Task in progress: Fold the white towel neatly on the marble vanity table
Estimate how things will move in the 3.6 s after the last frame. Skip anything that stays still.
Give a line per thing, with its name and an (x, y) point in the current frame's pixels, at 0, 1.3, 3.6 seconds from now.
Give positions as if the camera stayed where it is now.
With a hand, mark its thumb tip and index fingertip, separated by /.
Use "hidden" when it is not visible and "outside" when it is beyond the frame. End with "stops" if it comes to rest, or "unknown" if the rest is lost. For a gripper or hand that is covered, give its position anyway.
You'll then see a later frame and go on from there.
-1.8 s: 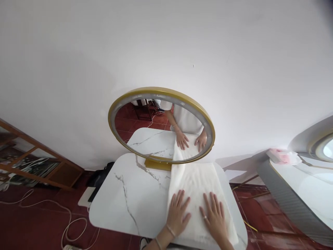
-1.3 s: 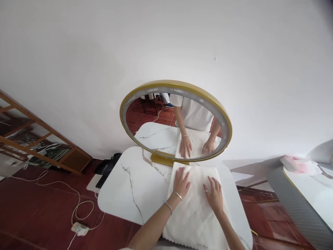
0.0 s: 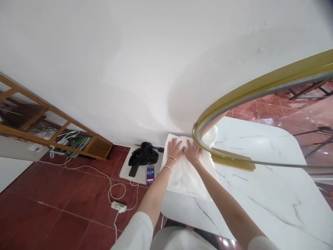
white towel with scalloped edges: (187, 167) (184, 163) outside
left hand: (183, 148)/(182, 141) (174, 156)/(170, 147) unknown
right hand: (186, 146)/(189, 140) (184, 164)/(183, 159) outside

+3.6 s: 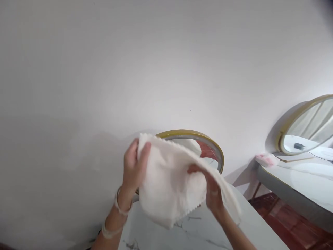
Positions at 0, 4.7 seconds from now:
white towel with scalloped edges: (180, 178) outside
left hand: (147, 144)/(146, 151) (196, 236)/(198, 233)
right hand: (202, 177)/(191, 165) (251, 238)/outside

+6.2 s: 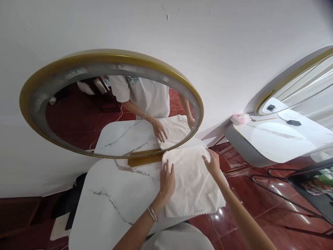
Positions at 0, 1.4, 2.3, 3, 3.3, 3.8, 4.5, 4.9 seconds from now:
white towel with scalloped edges: (191, 181) (191, 164) (197, 161) (188, 182) (176, 188) (126, 204) (123, 180) (117, 196)
left hand: (171, 172)/(174, 162) (182, 148)/(177, 146) (190, 164)/(189, 154) (180, 180)/(176, 167) (164, 180)/(160, 168) (114, 195)/(112, 184) (114, 165)/(111, 158) (111, 211)/(107, 197)
right hand: (201, 155)/(203, 149) (189, 141)/(190, 137) (197, 155)/(198, 147) (187, 173)/(192, 163) (167, 175)/(172, 164) (123, 192)/(127, 180) (118, 164)/(120, 156) (115, 204)/(116, 191)

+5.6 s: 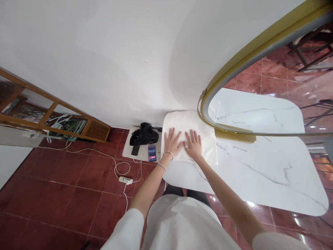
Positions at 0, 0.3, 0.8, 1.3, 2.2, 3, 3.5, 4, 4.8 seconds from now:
white towel with scalloped edges: (189, 137) (186, 139) (197, 157) (213, 165) (207, 166) (230, 169) (283, 163) hidden hidden
left hand: (182, 142)/(181, 132) (176, 139)/(174, 130) (189, 166)/(185, 153) (202, 172)/(199, 158) (197, 175)/(193, 161) (215, 145)/(213, 143) unknown
right hand: (184, 142)/(185, 133) (180, 142)/(181, 132) (192, 168)/(193, 156) (205, 175)/(208, 163) (201, 177)/(202, 165) (224, 171)/(222, 161) unknown

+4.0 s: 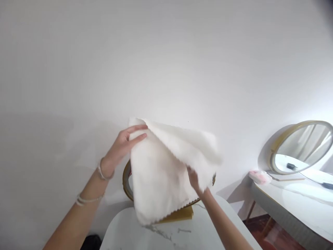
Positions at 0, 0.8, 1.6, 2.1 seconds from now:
white towel with scalloped edges: (171, 169) (148, 189) (170, 160) (180, 164)
left hand: (146, 138)/(148, 130) (158, 142)/(164, 138) (153, 145)/(158, 137) (190, 145)/(190, 141)
right hand: (178, 152)/(178, 148) (175, 190)/(169, 180) (189, 132)/(186, 127) (192, 150)/(191, 140)

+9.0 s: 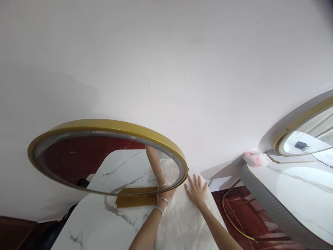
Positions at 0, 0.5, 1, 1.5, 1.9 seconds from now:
white towel with scalloped edges: (187, 219) (190, 224) (189, 214) (193, 223) (194, 204)
right hand: (187, 185)/(188, 176) (191, 217)/(192, 202) (192, 188)/(194, 179) (204, 228)/(206, 211) (203, 204)/(205, 192)

